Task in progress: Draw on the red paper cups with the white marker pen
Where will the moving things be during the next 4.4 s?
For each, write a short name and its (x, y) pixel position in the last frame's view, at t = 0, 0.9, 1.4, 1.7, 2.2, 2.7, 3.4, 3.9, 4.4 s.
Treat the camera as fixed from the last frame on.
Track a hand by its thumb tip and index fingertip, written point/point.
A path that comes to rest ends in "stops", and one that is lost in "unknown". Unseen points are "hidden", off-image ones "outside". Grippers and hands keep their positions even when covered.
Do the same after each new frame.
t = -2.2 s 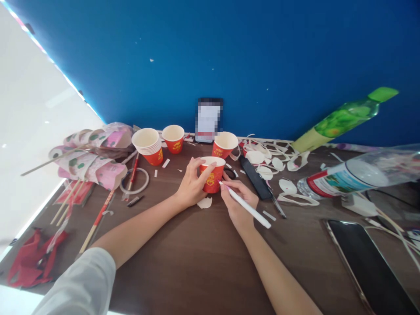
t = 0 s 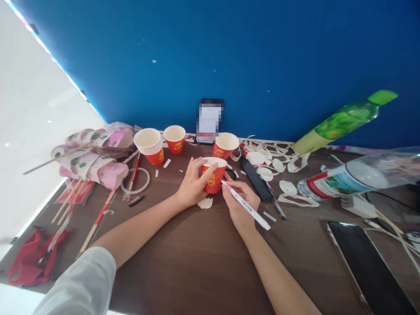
left hand: (212, 182)/(217, 164) (211, 182)/(219, 166) (213, 183)/(212, 161) (213, 183)/(213, 162) (213, 184)/(213, 162) (217, 185)/(210, 159) (214, 184)/(211, 160) (217, 188)/(209, 155) (216, 187)/(209, 156)

